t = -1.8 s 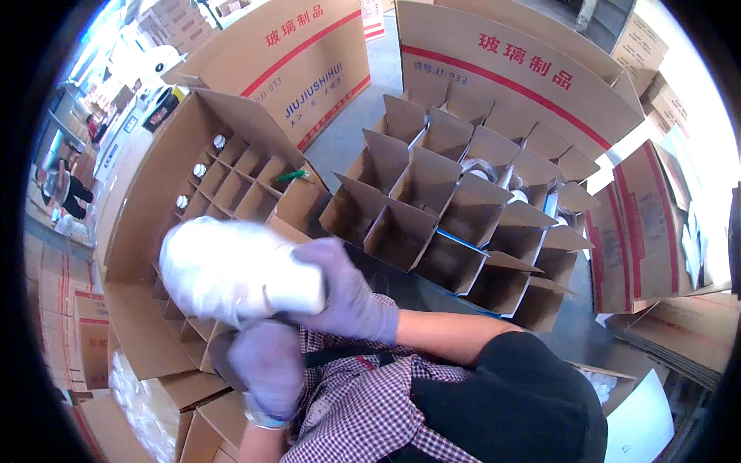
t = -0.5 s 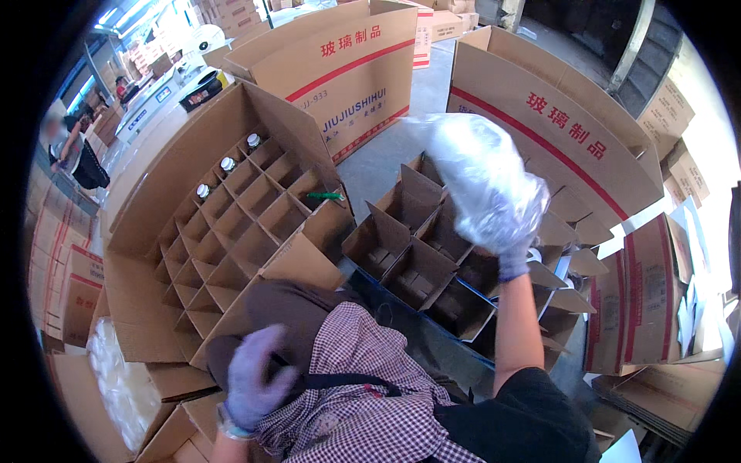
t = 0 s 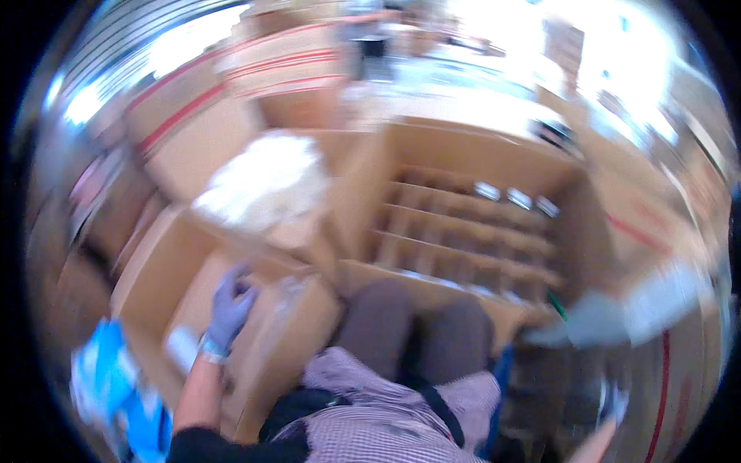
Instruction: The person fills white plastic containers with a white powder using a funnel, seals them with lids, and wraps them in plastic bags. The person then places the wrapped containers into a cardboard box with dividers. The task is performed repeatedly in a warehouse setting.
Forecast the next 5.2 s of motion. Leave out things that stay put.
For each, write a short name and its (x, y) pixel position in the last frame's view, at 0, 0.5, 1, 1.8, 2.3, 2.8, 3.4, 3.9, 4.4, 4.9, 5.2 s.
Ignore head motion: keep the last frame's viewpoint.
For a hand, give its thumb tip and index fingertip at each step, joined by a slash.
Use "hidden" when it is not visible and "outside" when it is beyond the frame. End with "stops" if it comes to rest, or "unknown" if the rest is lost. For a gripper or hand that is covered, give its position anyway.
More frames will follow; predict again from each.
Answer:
white thermos jug body with handle: (185, 350) (195, 354) (190, 331) (333, 273) (339, 266) (391, 293) (570, 304) (481, 306) (497, 302) (420, 334) (397, 345)
white cup-shaped lid: hidden (223, 378) (219, 358) (445, 295) (512, 259) stops
round white base cap with black center: hidden hidden hidden (275, 249) (273, 255) (324, 276) (444, 261) stops
silvery glass thermos liner: (487, 192) (487, 192) (487, 192) (487, 192) (487, 192) (487, 192) (487, 192) (482, 190) (473, 179) (352, 350) hidden
left hand: (255, 291)/(247, 263) (173, 329)/(151, 325) (179, 326)/(166, 316) (252, 253)/(286, 247) (258, 275)/(288, 260) (304, 276)/(344, 272) (448, 288)/(446, 266) (490, 200)/(480, 185) (453, 186)/(453, 142) (344, 356)/(353, 302) (350, 356)/(348, 337)
right hand: (617, 379)/(619, 380) (615, 358)/(614, 356) (565, 309)/(569, 300) (435, 315)/(466, 273) (456, 264)/(462, 248) (442, 321)/(479, 276) (586, 363)/(586, 355) (532, 358)/(550, 334) (528, 335)/(535, 321) (483, 313)/(482, 291) (450, 328)/(450, 318)

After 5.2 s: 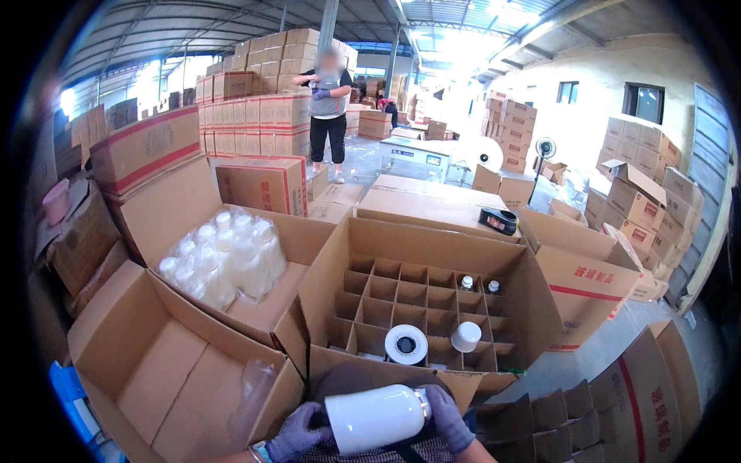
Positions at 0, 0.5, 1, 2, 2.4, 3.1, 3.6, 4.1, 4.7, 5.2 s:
white thermos jug body with handle: (375, 418) (389, 420) (385, 426) (357, 396) (359, 360) (382, 418) (391, 395) stops
white cup-shaped lid: (465, 337) (465, 337) (465, 337) (468, 338) (418, 377) hidden hidden hidden hidden hidden
round white base cap with black center: (405, 345) (405, 345) (405, 345) (405, 345) (405, 345) (402, 343) (400, 335) (384, 319) (408, 328) (411, 335)
left hand: (330, 431)/(324, 414) (379, 433)/(384, 399) (379, 447)/(390, 411) (304, 390)/(320, 380) (304, 365)/(311, 348) (409, 406)/(399, 394) (392, 346)/(356, 305) (369, 320)/(389, 320) (415, 368)/(418, 322) (411, 370)/(423, 338)
right hand: (419, 399)/(417, 391) (448, 420)/(456, 392) (448, 416)/(446, 392) (461, 332)/(463, 317) (421, 406)/(422, 376) (404, 344)/(409, 330) (421, 326)/(409, 333) (388, 339)/(401, 302) (408, 329)/(410, 314) (419, 337)/(413, 324)

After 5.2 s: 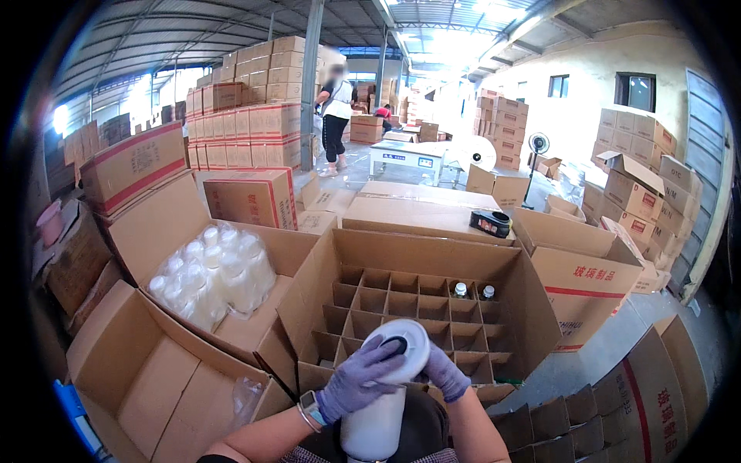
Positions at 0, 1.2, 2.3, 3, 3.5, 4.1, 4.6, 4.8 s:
white thermos jug body with handle: (373, 424) (374, 428) outside (372, 455) outside (397, 460) (380, 445) (372, 451)
round white base cap with black center: (396, 351) (387, 394) hidden hidden hidden (367, 449) (373, 425) (369, 423)
small green tool: (509, 380) (509, 380) (509, 380) (509, 380) (509, 380) (509, 380) (499, 381) (502, 354)
left hand: (394, 390)/(404, 358) (382, 400)/(385, 389) (356, 458)/(376, 428) outside/(395, 439) outside/(367, 423) outside/(339, 433) (337, 462)/(333, 425) (327, 454)/(335, 429)
right hand: (404, 353)/(398, 339) (404, 378)/(381, 382) outside/(360, 441) (396, 428)/(387, 397) (393, 453)/(384, 410) outside/(358, 415) (503, 376)/(507, 373) (497, 360)/(505, 350)

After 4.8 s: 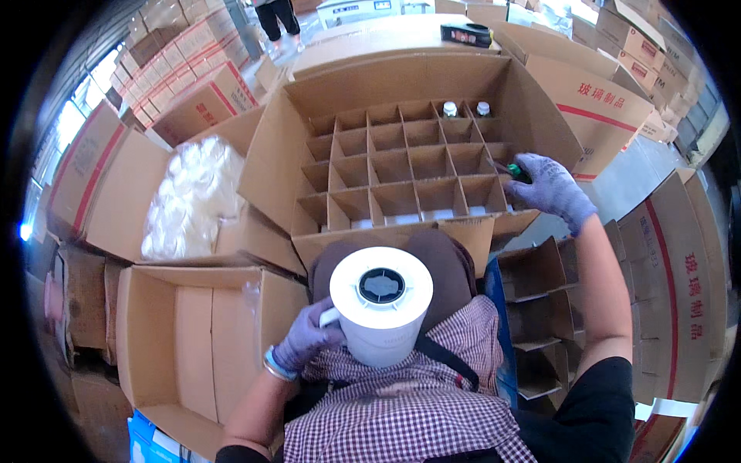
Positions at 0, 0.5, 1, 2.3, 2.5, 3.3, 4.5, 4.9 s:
white thermos jug body with handle: (380, 326) (362, 365) (367, 327) (365, 293) (365, 293) (385, 281) hidden hidden
round white base cap with black center: (381, 286) (416, 324) (416, 270) (378, 239) (371, 233) hidden hidden hidden
small green tool: (514, 171) (427, 274) (483, 214) (527, 208) stops
clear plastic bag: (251, 303) (251, 303) (251, 303) (225, 296) (269, 202) (347, 243) hidden hidden
left hand: (344, 339)/(348, 303) (358, 353)/(378, 300) (371, 335)/(353, 296) (291, 339)/(267, 285) (299, 327)/(296, 268) (350, 301)/(352, 301) (263, 346)/(249, 327) (297, 374)/(277, 359)
right hand: (509, 181)/(517, 169) (451, 324)/(431, 323) (471, 203)/(472, 215) (282, 254)/(279, 187) (369, 153)/(371, 134) (403, 362)/(408, 307) (603, 216)/(608, 220) (328, 292)/(303, 259)

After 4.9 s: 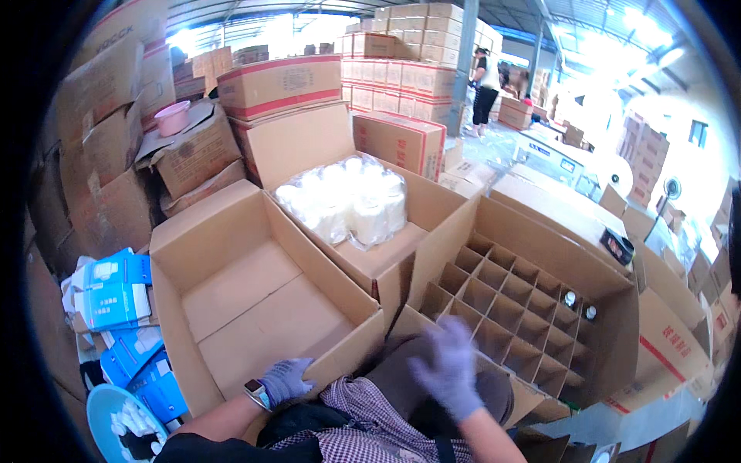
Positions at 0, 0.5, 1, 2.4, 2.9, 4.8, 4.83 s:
empty open cardboard box: (257, 303) (257, 294) (243, 256) (440, 115) stops
cardboard box of wrapped white jugs: (353, 220) (353, 220) (353, 220) (348, 224) (337, 230) (281, 266) (279, 263)
left hand: (319, 386)/(313, 363) (205, 372)/(189, 340) (169, 267)/(162, 235) (392, 285)/(389, 263) (307, 287)/(305, 281) (147, 269)/(149, 259) (151, 266)/(153, 253)
right hand: (417, 362)/(428, 329) (297, 362)/(289, 342) (273, 395)/(265, 374) (462, 322)/(471, 302) (485, 373)/(494, 359) (460, 270)/(428, 256) (459, 269)/(429, 257)

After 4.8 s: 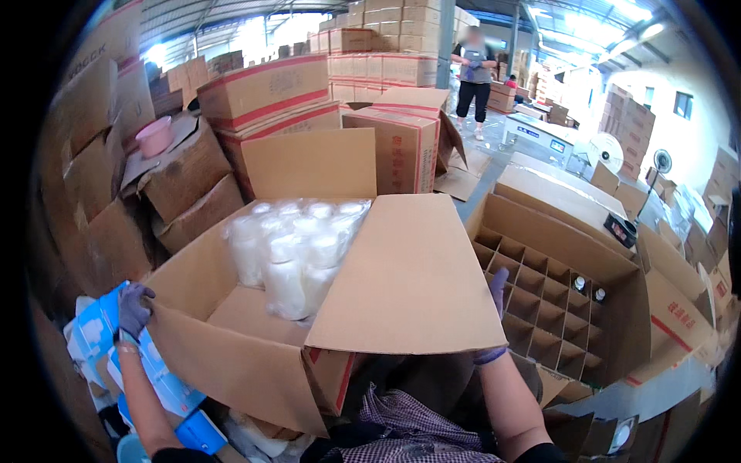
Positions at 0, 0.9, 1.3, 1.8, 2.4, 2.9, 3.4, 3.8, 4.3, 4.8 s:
cardboard box of wrapped white jugs: (295, 289) (272, 293) (277, 281) (283, 276) (327, 265) (324, 287) (321, 300) (317, 299) (291, 308) (291, 308)
left hand: (154, 309)/(154, 296) (213, 387)/(179, 343) (232, 366)/(190, 347) (263, 363)/(232, 349) (241, 389)/(216, 368) (265, 424)/(252, 414) (284, 436)/(274, 425) (189, 370)/(172, 363) (211, 396)/(196, 403) (226, 386)/(218, 379)
right hand: (487, 276)/(454, 266) (303, 399)/(319, 394) (323, 372)/(332, 358) (324, 327)/(301, 286) (324, 357)/(321, 329) (323, 384)/(315, 377) (343, 387)/(331, 378) (336, 388)/(325, 375) (352, 390)/(337, 375) (347, 388)/(337, 373)

